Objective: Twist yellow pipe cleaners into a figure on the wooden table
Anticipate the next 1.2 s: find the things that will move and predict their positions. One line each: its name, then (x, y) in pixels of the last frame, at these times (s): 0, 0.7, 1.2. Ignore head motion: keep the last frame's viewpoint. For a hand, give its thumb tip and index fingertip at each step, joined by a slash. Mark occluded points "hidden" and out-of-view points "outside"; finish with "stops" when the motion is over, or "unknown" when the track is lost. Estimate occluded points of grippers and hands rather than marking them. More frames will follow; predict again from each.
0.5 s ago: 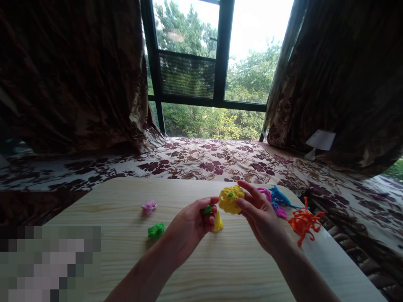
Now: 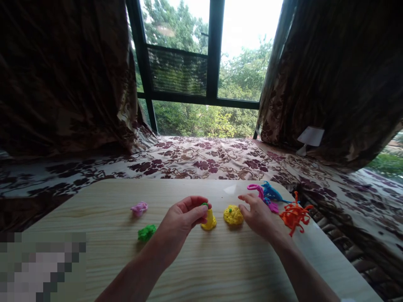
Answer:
small green pipe cleaner piece: (205, 206) (215, 217) (215, 217)
left hand: (209, 207)/(210, 202) (216, 214)/(218, 221) (213, 216)/(215, 225)
right hand: (240, 203)/(236, 197) (219, 219)/(215, 220) (220, 218)/(217, 219)

